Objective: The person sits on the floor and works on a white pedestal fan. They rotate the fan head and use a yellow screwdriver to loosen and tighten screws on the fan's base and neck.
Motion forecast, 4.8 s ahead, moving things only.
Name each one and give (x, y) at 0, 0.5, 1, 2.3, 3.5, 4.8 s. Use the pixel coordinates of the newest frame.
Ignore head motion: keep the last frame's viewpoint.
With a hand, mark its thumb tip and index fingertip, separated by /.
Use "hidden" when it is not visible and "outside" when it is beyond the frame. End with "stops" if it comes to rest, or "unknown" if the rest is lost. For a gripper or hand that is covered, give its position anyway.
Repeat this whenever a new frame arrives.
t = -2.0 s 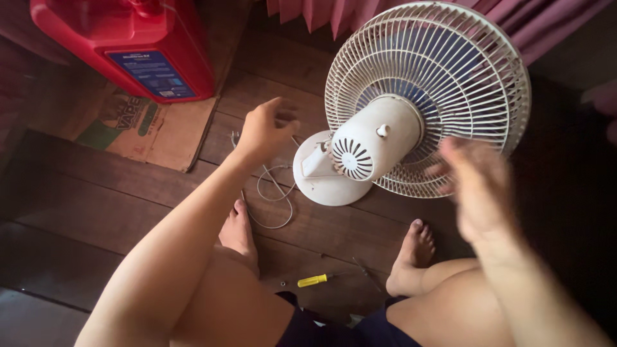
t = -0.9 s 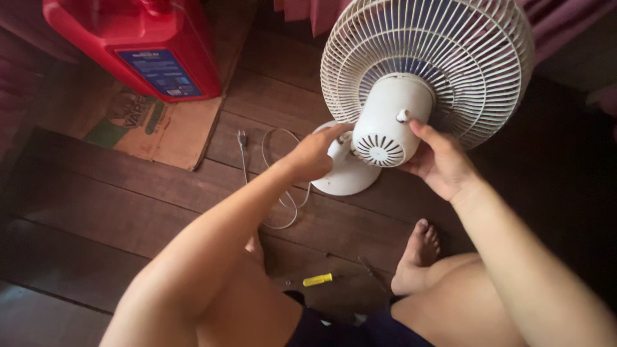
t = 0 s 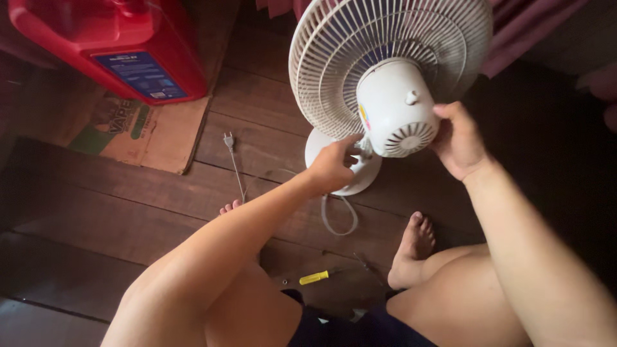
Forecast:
white fan with blue blades: (388, 89) (384, 90) (387, 91) (354, 103) (333, 105) (351, 153)
left hand: (346, 170)/(360, 134) (327, 162)/(336, 149) (312, 134)/(300, 124) (326, 105)/(268, 31) (332, 150)/(247, 75) (299, 138)/(258, 100)
right hand: (440, 107)/(413, 105) (417, 111)/(442, 80) (377, 132)/(447, 91) (383, 192)/(398, 160) (375, 152)/(378, 136) (336, 283)/(331, 269)

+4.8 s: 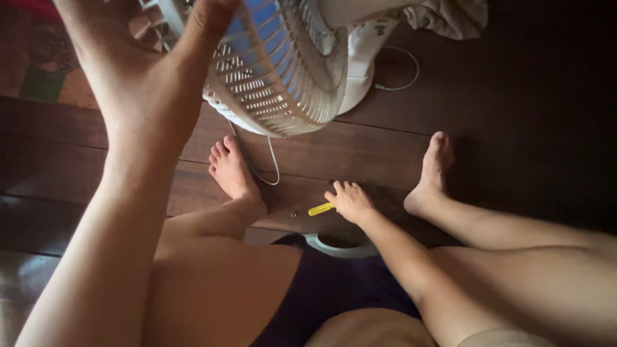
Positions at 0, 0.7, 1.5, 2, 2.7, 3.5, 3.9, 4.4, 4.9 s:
white fan with blue blades: (289, 48) (290, 59) (292, 8) (278, 0) outside (279, 5) (281, 3) (285, 9) (269, 30)
yellow-handled screwdriver: (327, 206) (342, 149) (441, 88) (414, 125) (415, 91) (402, 93) (399, 90) (428, 90) (455, 84)
left hand: (209, 36)/outside (159, 42)/(120, 13) outside (250, 14)/outside (252, 16)/outside (256, 14)/outside (259, 13)/outside (280, 55)/outside (259, 86)/outside
right hand: (338, 209)/(331, 196) (352, 158)/(355, 149) (434, 89)/(441, 80) (384, 103)/(386, 88) (365, 102)/(375, 84) (363, 103)/(371, 87) (365, 105)/(363, 95) (366, 101)/(361, 106) (372, 101)/(377, 87)

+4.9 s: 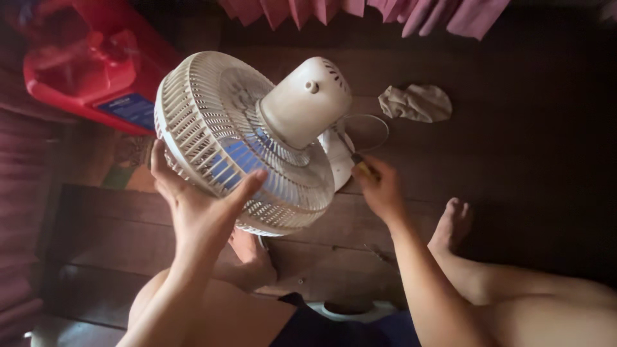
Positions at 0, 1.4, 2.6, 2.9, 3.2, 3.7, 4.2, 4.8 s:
white fan with blue blades: (255, 137) (258, 134) (255, 138) (254, 135) (255, 135) (256, 133) (254, 134) (254, 118)
yellow-handled screwdriver: (360, 162) (365, 161) (357, 150) (363, 159) (368, 158) (362, 156) (382, 199) (353, 292)
pale blue plastic stool: (351, 313) (351, 313) (351, 313) (351, 313) (351, 313) (351, 313) (351, 313) (336, 291)
left hand: (251, 170)/(153, 134) (201, 94)/(181, 64) (197, 102)/(173, 68) (200, 101)/(176, 66) (202, 103)/(179, 69) (205, 104)/(182, 69) (206, 104)/(183, 74) (210, 103)/(185, 66)
right hand: (354, 167)/(359, 156) (357, 159)/(364, 155) (358, 156)/(360, 159) (365, 156)/(362, 159) (356, 155)/(364, 157) (358, 158)/(360, 168) (379, 209)/(380, 210) (354, 306)/(360, 304)

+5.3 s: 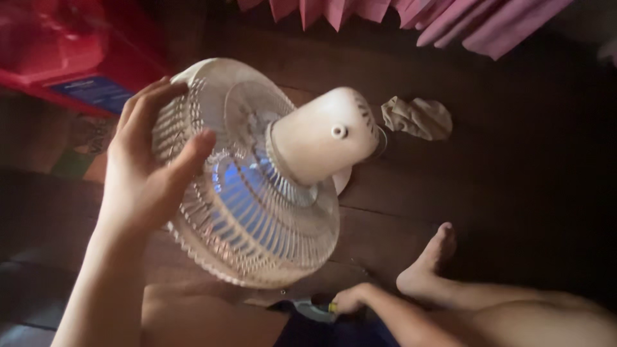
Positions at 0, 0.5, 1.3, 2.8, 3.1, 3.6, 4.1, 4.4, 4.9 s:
white fan with blue blades: (260, 166) (262, 180) (262, 175) (259, 170) stops
yellow-handled screwdriver: (333, 307) (382, 194) (366, 203) (372, 193) (365, 195) (371, 191) (368, 193) (371, 195) (362, 189)
pale blue plastic stool: (318, 311) (338, 325) stops
left hand: (209, 139)/(181, 88) (202, 135)/(172, 88) (204, 134)/(176, 90) (206, 144)/(178, 94) (201, 143)/(175, 90) (196, 146)/(173, 94) stops
right hand: (331, 323)/(334, 318) (375, 199)/(380, 195) (357, 205)/(363, 205) (366, 191)/(371, 193) (364, 192)/(362, 198) (359, 193)/(364, 199) (363, 189)/(371, 191) (362, 189)/(363, 189) (360, 192)/(358, 196)

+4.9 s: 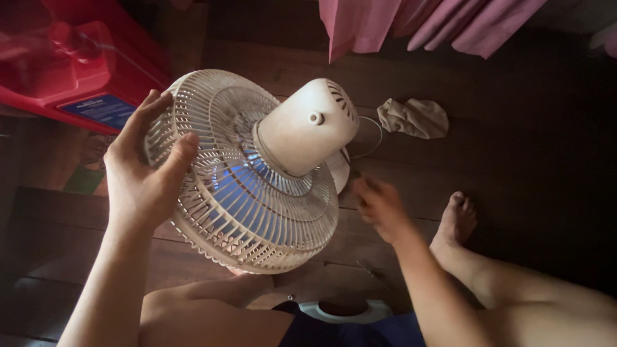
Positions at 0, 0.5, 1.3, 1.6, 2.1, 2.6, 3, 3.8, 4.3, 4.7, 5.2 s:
left hand: (191, 140)/(167, 94) (190, 140)/(165, 94) (188, 138)/(164, 92) (190, 138)/(165, 89) (190, 140)/(164, 91) (190, 137)/(165, 89) (190, 136)/(164, 89) (189, 137)/(162, 88) (194, 137)/(165, 89) (192, 136)/(165, 88) (190, 124)/(157, 80)
right hand: (357, 183)/(356, 188) (355, 182)/(353, 185) (355, 180)/(366, 178) (357, 176)/(356, 182) (359, 174)/(358, 185) (360, 171)/(357, 178) (352, 177)/(364, 175) (360, 169)/(359, 179) (358, 173)/(357, 184) (358, 175)/(365, 173) (347, 177)/(352, 177)

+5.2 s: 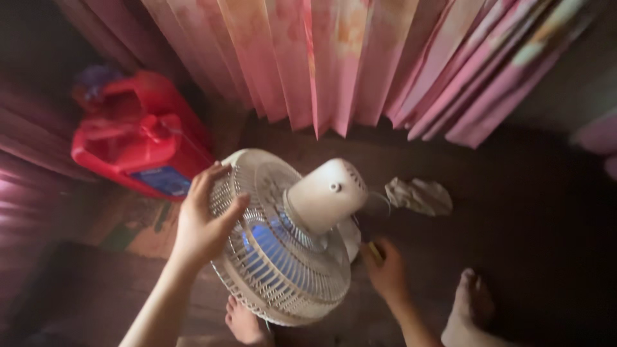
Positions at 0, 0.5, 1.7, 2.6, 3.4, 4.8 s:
white fan with blue blades: (286, 229) (286, 226) (286, 237) stops

